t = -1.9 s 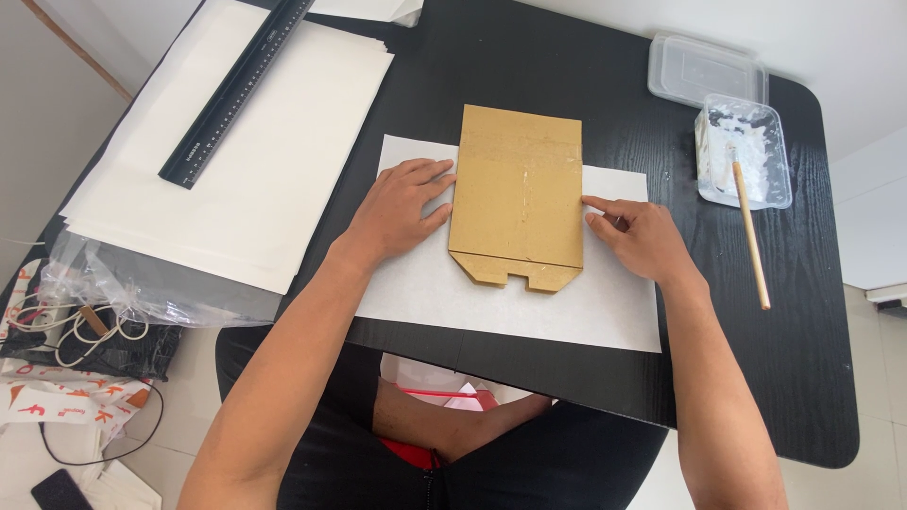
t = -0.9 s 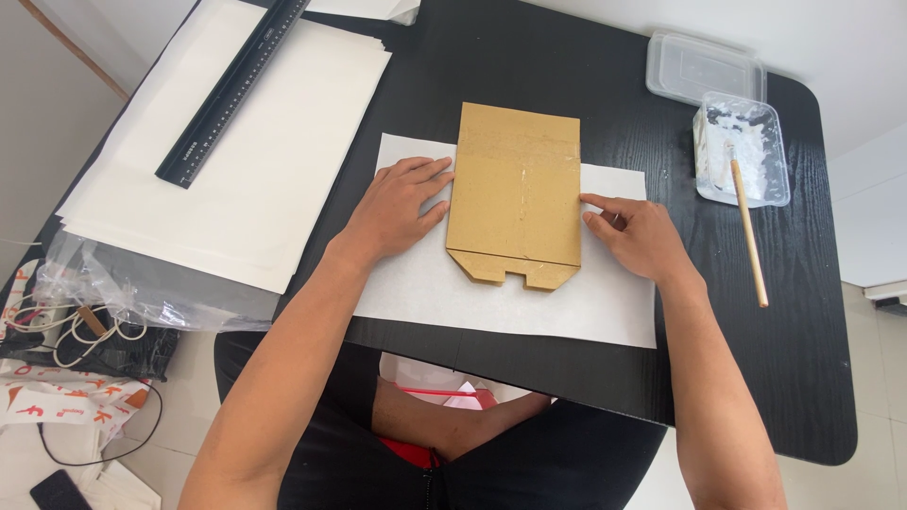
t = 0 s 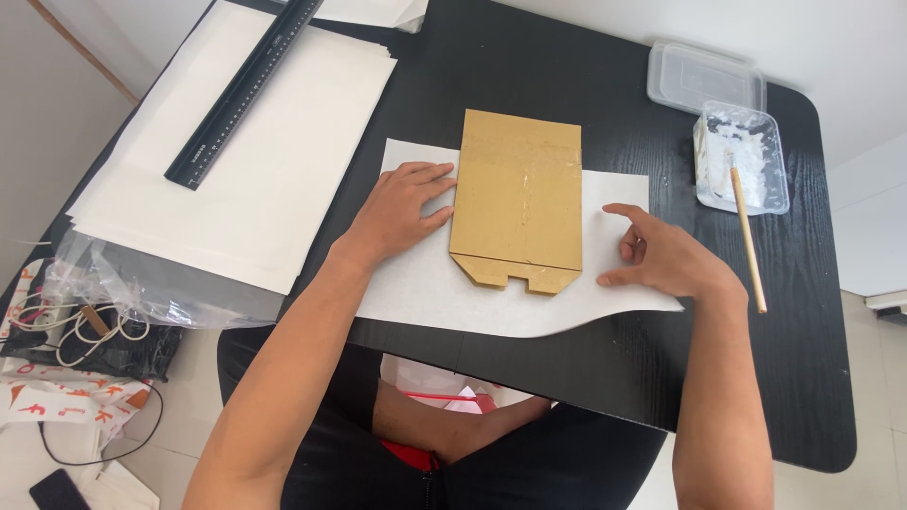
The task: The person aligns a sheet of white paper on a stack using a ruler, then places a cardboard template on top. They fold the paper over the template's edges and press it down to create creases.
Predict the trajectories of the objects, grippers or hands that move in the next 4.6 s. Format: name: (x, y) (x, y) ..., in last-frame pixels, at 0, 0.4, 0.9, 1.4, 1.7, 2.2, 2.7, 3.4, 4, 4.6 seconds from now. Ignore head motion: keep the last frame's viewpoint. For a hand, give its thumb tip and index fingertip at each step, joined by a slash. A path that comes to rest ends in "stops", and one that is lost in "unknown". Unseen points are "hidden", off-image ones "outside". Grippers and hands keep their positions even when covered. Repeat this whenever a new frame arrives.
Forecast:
right hand: (603, 285)/(611, 217) (624, 317)/(624, 228) (650, 306)/(618, 248) (619, 323)/(614, 264) (617, 320)/(616, 269) (590, 240)/(589, 178) (590, 215)/(584, 194) (586, 225)/(578, 194) stops

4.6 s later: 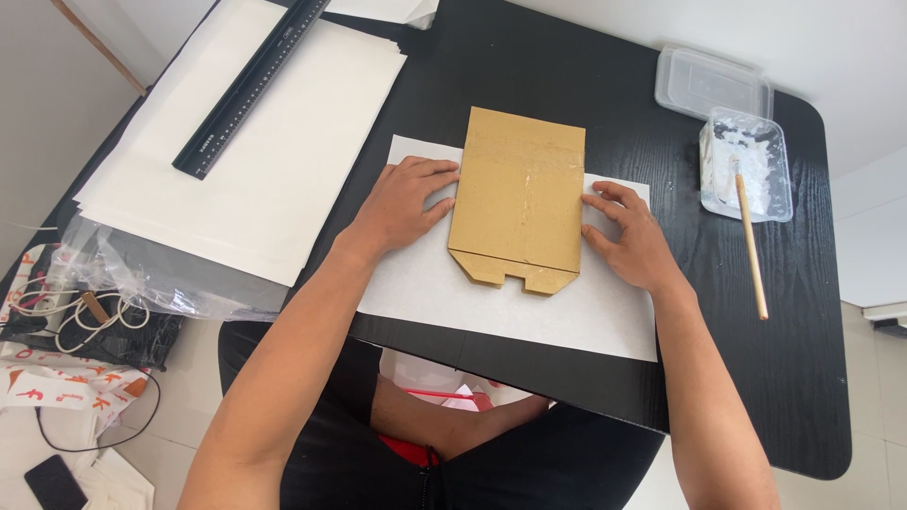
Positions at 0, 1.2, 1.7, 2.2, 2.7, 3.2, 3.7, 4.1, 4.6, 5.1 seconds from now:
left hand: (457, 198)/(460, 177) (456, 200)/(460, 179) (454, 199)/(457, 183) (449, 198)/(455, 187) (449, 194)/(452, 191) (443, 190)/(446, 191) (434, 189)/(442, 187) (436, 179)/(438, 182) (439, 178)/(438, 177) (432, 180)/(438, 180)
right hand: (584, 229)/(581, 198) (584, 232)/(585, 200) (586, 232)/(584, 204) (594, 222)/(586, 207) (592, 222)/(587, 211) (594, 224)/(590, 214) (603, 220)/(593, 215) (599, 227)/(590, 220) (596, 228)/(590, 218) (592, 232)/(587, 219)

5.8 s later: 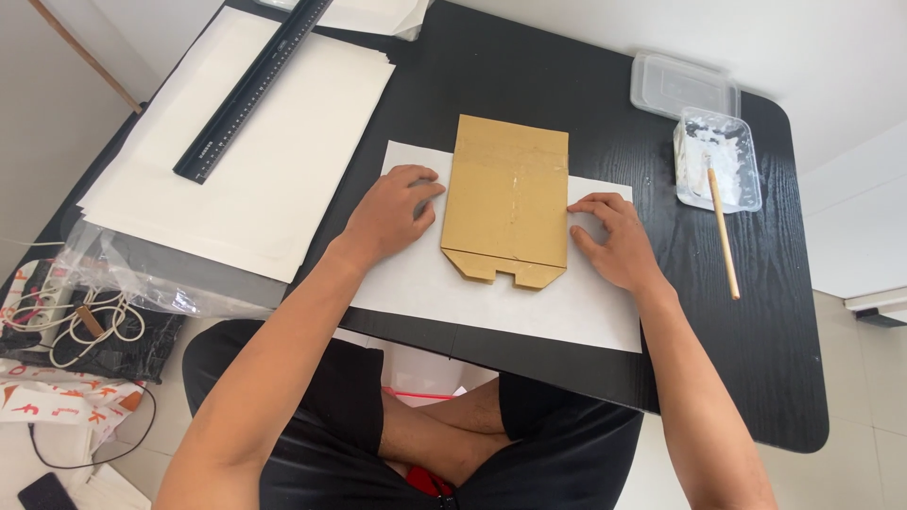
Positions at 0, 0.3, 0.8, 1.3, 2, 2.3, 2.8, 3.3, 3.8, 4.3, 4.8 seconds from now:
left hand: (428, 203)/(441, 191) (430, 207)/(445, 193) (430, 208)/(444, 193) (433, 209)/(444, 193) (434, 208)/(444, 192) (435, 209)/(445, 192) (434, 209)/(444, 193) (434, 209)/(443, 192) (432, 209)/(443, 193) (422, 198)/(420, 168) (414, 198)/(408, 163)

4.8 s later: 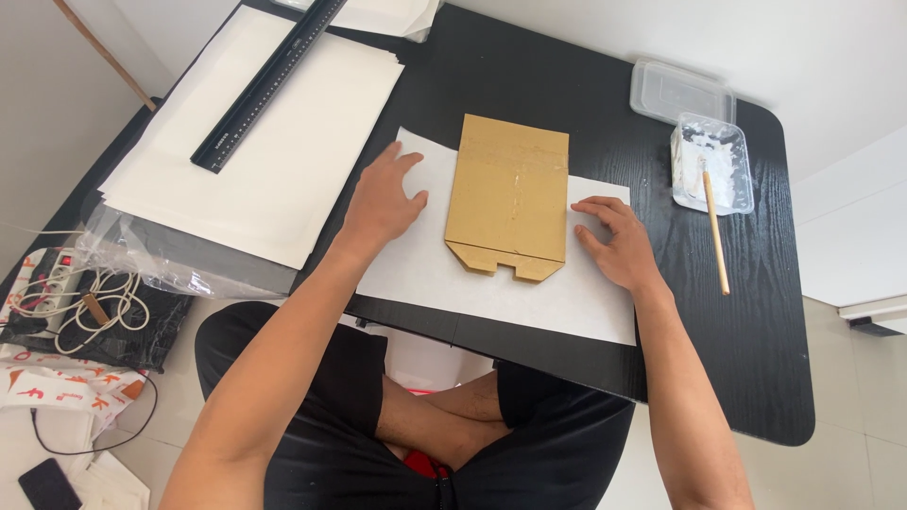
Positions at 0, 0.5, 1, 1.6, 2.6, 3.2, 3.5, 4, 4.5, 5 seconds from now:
white paper sheet: (503, 239) (516, 246) (537, 253) (538, 254) (534, 251) (537, 247) (533, 240) (547, 231) (560, 235) (544, 240)
left hand: (422, 193)/(417, 160) (467, 177)/(446, 163) (527, 209)/(511, 200) (536, 223)/(527, 194) (474, 198)/(489, 199) (465, 213)/(476, 215) (471, 218)/(480, 214) (478, 218)/(487, 216) (492, 232)/(495, 221) (494, 243)/(494, 220)
right hand: (575, 228)/(572, 208) (576, 229)/(568, 213) (575, 231)/(563, 213) (574, 231)/(563, 211) (574, 230)/(562, 211) (573, 217)/(552, 207) (567, 202)/(550, 198) (580, 196)/(590, 159) (607, 190)/(632, 136) (565, 192)/(563, 183)

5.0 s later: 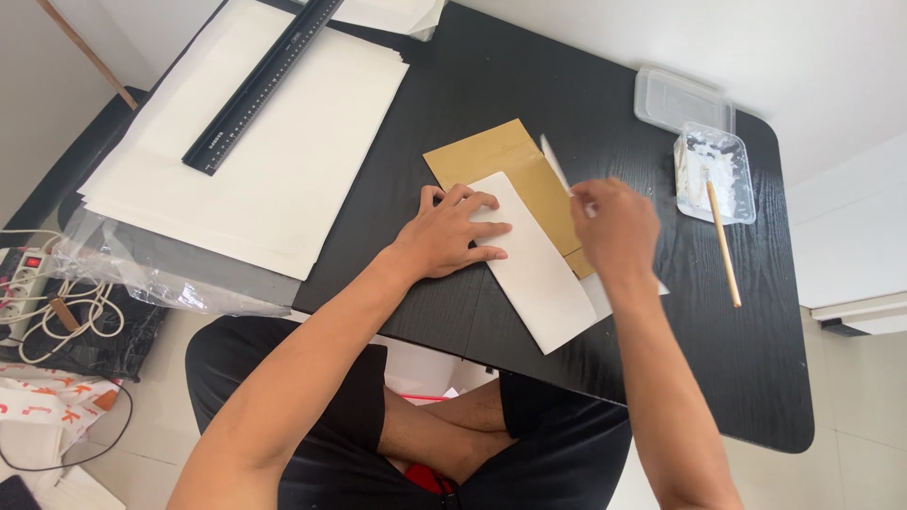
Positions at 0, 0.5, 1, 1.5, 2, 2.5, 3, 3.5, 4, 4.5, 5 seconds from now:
white paper sheet: (556, 249) (543, 252) (541, 254) (549, 248) (560, 247) (543, 258) (538, 261) (536, 260) (543, 253) (536, 258) (536, 258)
left hand: (508, 254)/(505, 229) (509, 252)/(504, 232) (509, 247)/(508, 232) (507, 244)/(508, 224) (472, 175)/(469, 153) (416, 143)/(447, 169) (412, 141)/(449, 167) stops
right hand: (578, 202)/(576, 192) (537, 230)/(536, 226) (536, 234)/(532, 227) (600, 225)/(606, 172) (568, 227)/(573, 204) (571, 224)/(579, 206) (579, 225)/(583, 209) stops

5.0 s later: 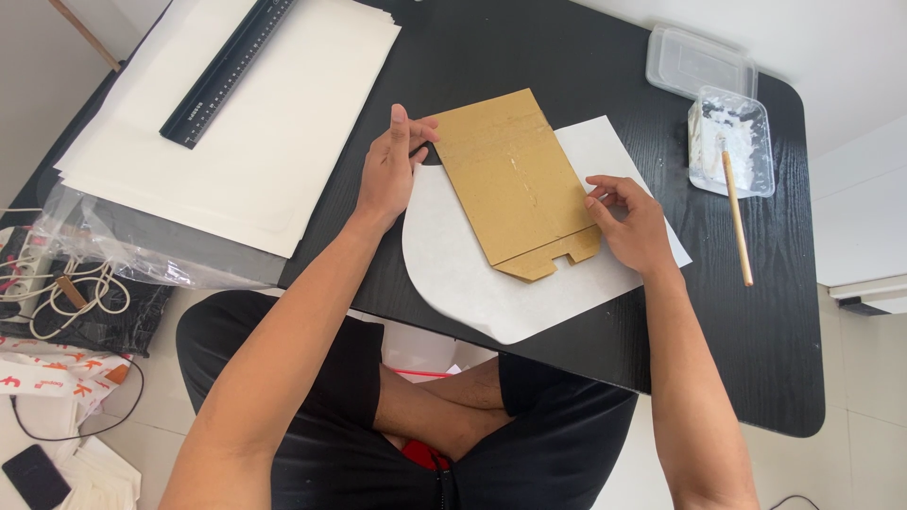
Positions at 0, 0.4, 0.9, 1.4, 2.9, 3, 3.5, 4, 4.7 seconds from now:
white paper sheet: (533, 234) (525, 239) (552, 240) (564, 226) (542, 225) (537, 231) stops
left hand: (392, 105)/(441, 142) (420, 199)/(396, 167) (476, 204)/(463, 207) (535, 206)/(528, 193) (519, 229)/(524, 214) (520, 230)/(524, 215) (520, 234)/(526, 213) stops
right hand: (585, 198)/(589, 182) (586, 199)/(589, 183) (584, 201)/(589, 184) (583, 202)/(588, 186) (617, 207)/(620, 199) (599, 221)/(600, 215) (563, 249)/(563, 244) (543, 255)/(549, 250) (507, 308)/(496, 282)

